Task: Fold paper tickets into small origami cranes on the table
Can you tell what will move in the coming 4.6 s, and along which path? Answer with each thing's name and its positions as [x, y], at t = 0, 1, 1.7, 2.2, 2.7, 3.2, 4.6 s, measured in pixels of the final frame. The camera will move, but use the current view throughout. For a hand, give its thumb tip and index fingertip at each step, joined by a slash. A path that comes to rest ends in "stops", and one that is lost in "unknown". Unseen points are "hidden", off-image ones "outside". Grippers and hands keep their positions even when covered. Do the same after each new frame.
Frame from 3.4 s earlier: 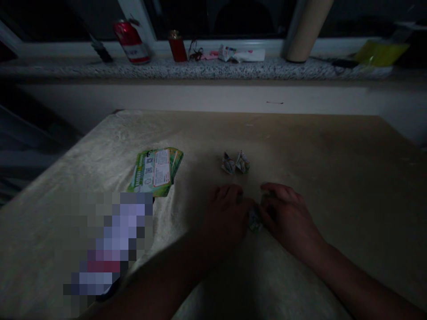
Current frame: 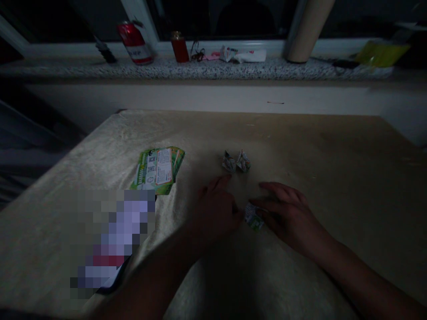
green and white folded paper ticket: [254, 216] [257, 213] [263, 206] [263, 211] [263, 200] [267, 200] [268, 204]
left hand: [242, 212]/[238, 215] [247, 214]/[246, 213] [251, 202]/[244, 202] [259, 212]/[256, 206] [251, 207]/[254, 202] [254, 211]/[259, 207] [256, 206]/[253, 216]
right hand: [263, 212]/[251, 204] [261, 212]/[252, 204] [276, 198]/[271, 193] [269, 209]/[266, 202] [284, 212]/[281, 205] [279, 212]/[279, 205] [276, 205]/[281, 215]

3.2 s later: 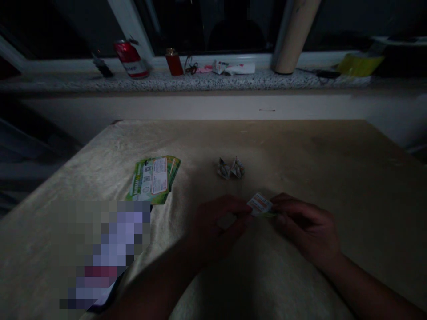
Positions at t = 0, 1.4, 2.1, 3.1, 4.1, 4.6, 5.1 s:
left hand: [248, 217]/[253, 213] [251, 212]/[248, 222] [249, 206]/[251, 213] [254, 209]/[255, 211] [252, 209]/[251, 207] [259, 219]/[253, 208] [260, 221]/[251, 205]
right hand: [273, 217]/[272, 210] [270, 210]/[275, 221] [259, 218]/[262, 216] [256, 222]/[258, 227] [270, 208]/[259, 223] [260, 217]/[261, 229] [259, 218]/[262, 229]

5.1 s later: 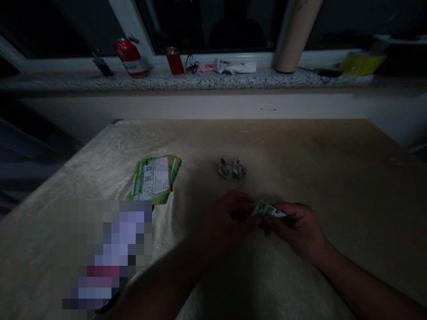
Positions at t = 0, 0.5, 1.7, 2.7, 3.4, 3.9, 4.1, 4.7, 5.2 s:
left hand: [261, 221]/[252, 205] [260, 219]/[249, 209] [255, 214]/[235, 213] [252, 210]/[251, 203] [253, 212]/[260, 204] [263, 222]/[265, 206] stops
right hand: [261, 218]/[264, 229] [263, 216]/[265, 226] [266, 213]/[267, 220] [274, 206]/[273, 200] [268, 210]/[269, 200] [269, 208]/[260, 210] [267, 209]/[259, 213] [264, 210]/[259, 215] [260, 215]/[257, 212]

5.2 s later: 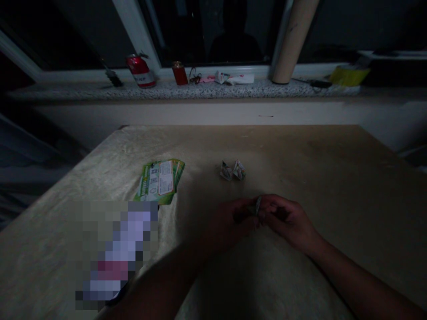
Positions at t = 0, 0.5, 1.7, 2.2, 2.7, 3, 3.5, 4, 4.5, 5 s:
left hand: [262, 221]/[263, 207] [263, 224]/[264, 211] [261, 220]/[259, 215] [261, 221]/[256, 224] [260, 220]/[256, 218] [259, 223]/[257, 215] [257, 221]/[256, 207] [254, 223]/[256, 207] stops
right hand: [259, 213]/[257, 211] [261, 209]/[258, 214] [262, 209]/[261, 225] [261, 214]/[260, 227] [261, 214]/[261, 221] [265, 214]/[260, 218] [258, 217]/[250, 211] [257, 218]/[254, 219] [258, 216]/[260, 222] [258, 214]/[258, 220]

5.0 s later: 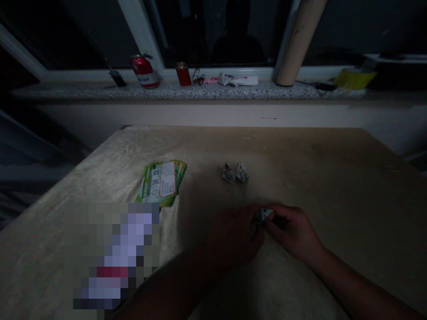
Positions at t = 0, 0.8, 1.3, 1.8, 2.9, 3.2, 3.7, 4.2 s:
green and white folded paper ticket: [262, 216] [269, 218] [278, 228] [276, 229] [269, 229] [269, 230] [267, 230] [266, 227]
left hand: [260, 229]/[262, 209] [264, 231]/[269, 212] [270, 225]/[272, 221] [275, 232]/[273, 221] [272, 224]/[261, 231] [276, 231]/[263, 229] [279, 237]/[270, 233] [275, 236]/[267, 237]
right hand: [262, 218]/[261, 224] [263, 223]/[260, 221] [275, 229]/[266, 228] [270, 230]/[263, 225] [265, 227]/[270, 235] [264, 231]/[269, 235] [263, 232]/[273, 228] [259, 234]/[267, 225]

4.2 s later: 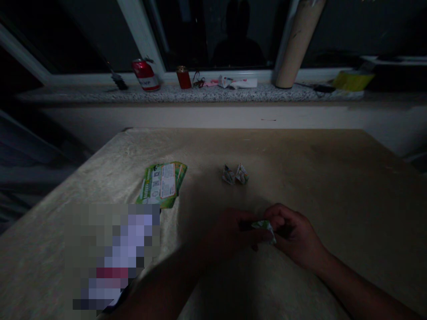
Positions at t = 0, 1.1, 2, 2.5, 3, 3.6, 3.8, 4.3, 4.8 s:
green and white folded paper ticket: [266, 228] [260, 221] [263, 227] [263, 227] [259, 232] [259, 224] [259, 225] [259, 233] [255, 235]
left hand: [275, 237]/[267, 239] [267, 219]/[262, 228] [267, 225]/[263, 237] [265, 224]/[263, 238] [264, 217]/[262, 239] [263, 230]/[264, 218] [264, 230]/[264, 220] [273, 248]/[268, 227] [266, 248]/[265, 233]
right hand: [259, 235]/[266, 227] [266, 224]/[273, 242] [264, 226]/[271, 240] [266, 228]/[273, 241] unknown

